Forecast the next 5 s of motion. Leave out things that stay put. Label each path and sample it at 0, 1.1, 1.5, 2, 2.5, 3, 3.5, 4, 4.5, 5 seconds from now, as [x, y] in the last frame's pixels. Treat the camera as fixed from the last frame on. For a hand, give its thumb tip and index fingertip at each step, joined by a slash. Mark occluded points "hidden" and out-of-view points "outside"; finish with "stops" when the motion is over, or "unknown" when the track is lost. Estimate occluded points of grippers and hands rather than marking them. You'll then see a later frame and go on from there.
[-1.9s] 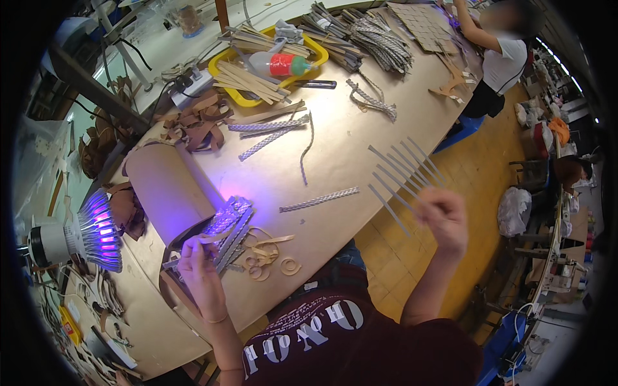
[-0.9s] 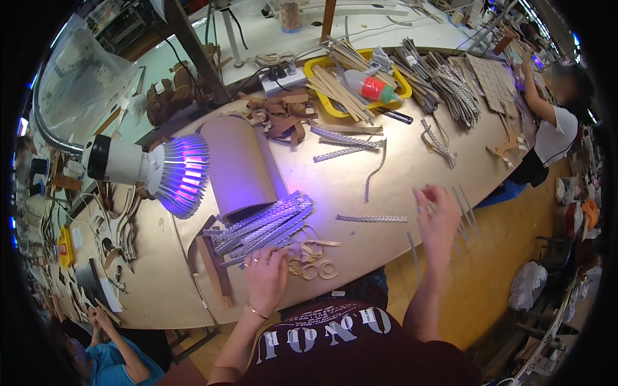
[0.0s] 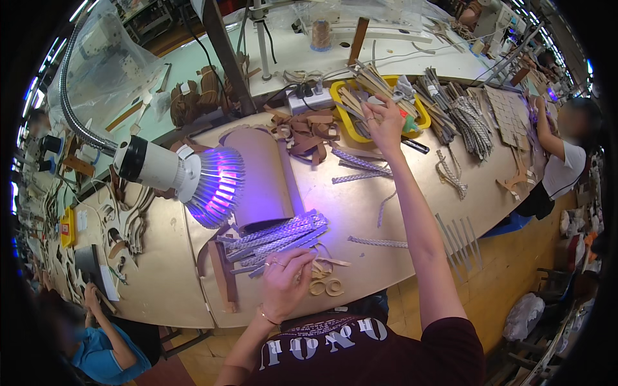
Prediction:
gray adhesive strip: [375, 100] [331, 260] [328, 261] [329, 256] [329, 256] [329, 255] [316, 244] [357, 291] [431, 271] [428, 278]
tan backing paper strip: hidden hidden hidden hidden hidden hidden hidden [305, 258] [333, 259] [329, 273]
left hand: [306, 265]/[310, 257] [325, 266]/[328, 248] [331, 269]/[331, 246] [323, 262]/[329, 244] [325, 262]/[330, 244] [327, 258]/[333, 244] [303, 238]/[315, 242] [275, 229]/[292, 233] [296, 251]/[304, 260] [329, 287]/[328, 286]
right hand: [367, 105]/[367, 102] [340, 265]/[335, 261] [344, 260]/[338, 259] [342, 258]/[337, 257] [342, 256]/[338, 258] [337, 258]/[339, 252] [337, 280]/[344, 252] [394, 312]/[391, 311] [423, 266]/[427, 251] [419, 262]/[432, 259]

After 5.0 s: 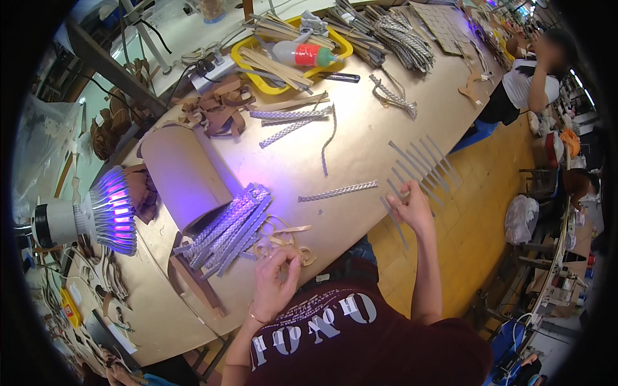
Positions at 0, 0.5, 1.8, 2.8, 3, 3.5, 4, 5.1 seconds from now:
gray adhesive strip: hidden hidden [222, 229] [186, 251] [183, 247] [190, 244] [191, 245] [231, 222]
left hand: [297, 259]/[297, 259] [286, 263]/[283, 260] [221, 215]/[203, 192] [252, 248]/[242, 234] [251, 245]/[240, 230] [247, 244]/[240, 235] [249, 250]/[239, 241] [250, 253]/[237, 241]
right hand: [390, 198]/[403, 191] [406, 179]/[424, 180] [299, 221]/[299, 224] [260, 245]/[256, 245] [258, 239]/[254, 239] [261, 245]/[255, 244] [258, 244]/[252, 248] [259, 251]/[248, 241]

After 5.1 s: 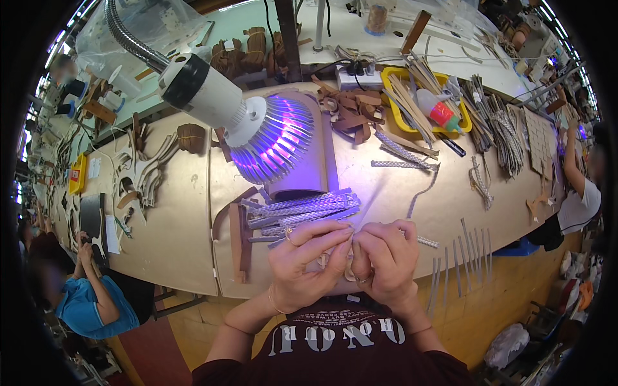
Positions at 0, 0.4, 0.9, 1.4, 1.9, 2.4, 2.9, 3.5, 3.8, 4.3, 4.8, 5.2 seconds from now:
gray adhesive strip: [367, 210] [374, 205] [349, 242] [421, 271] [492, 253] [488, 253] [495, 253] stops
gray adhesive strip: hidden hidden hidden hidden hidden hidden hidden [415, 116] [421, 117] [340, 218] [380, 227] [352, 243]
tan backing paper strip: hidden hidden [338, 235] [325, 231] [334, 252] [338, 279] hidden hidden hidden hidden hidden hidden
left hand: [345, 244]/[346, 228] [338, 239]/[346, 228] [328, 232]/[339, 233] [270, 203]/[283, 203] [317, 244]/[319, 251] [330, 276]/[327, 281] [310, 260]/[301, 260] [327, 251]/[312, 253] [332, 256]/[319, 260] [314, 204]/[326, 177] [334, 225]/[335, 203] [345, 245]/[349, 231]
right hand: [352, 246]/[356, 233] [355, 239]/[357, 235] [349, 255]/[358, 224] [502, 286]/[500, 280] [494, 236]/[495, 235] [491, 237]/[508, 248] [431, 145]/[437, 140] [431, 132]/[432, 132] [434, 128]/[434, 129] [374, 237]/[369, 249] [384, 231]/[383, 228] [359, 251]/[352, 244]

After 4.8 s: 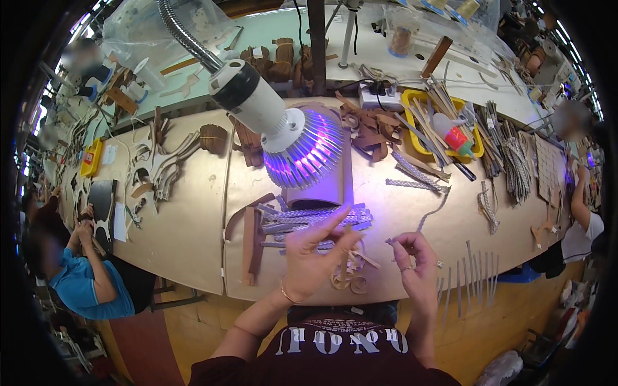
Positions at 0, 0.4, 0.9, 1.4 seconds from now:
gray adhesive strip: [390, 242] [364, 254] [358, 256] [353, 255]
left hand: [348, 235]/[351, 215] [357, 255]/[363, 242] [343, 272]/[355, 261] [337, 267]/[351, 258]
right hand: [394, 246]/[393, 244] [370, 262]/[364, 254] [371, 264]/[367, 257] [367, 266]/[362, 265]

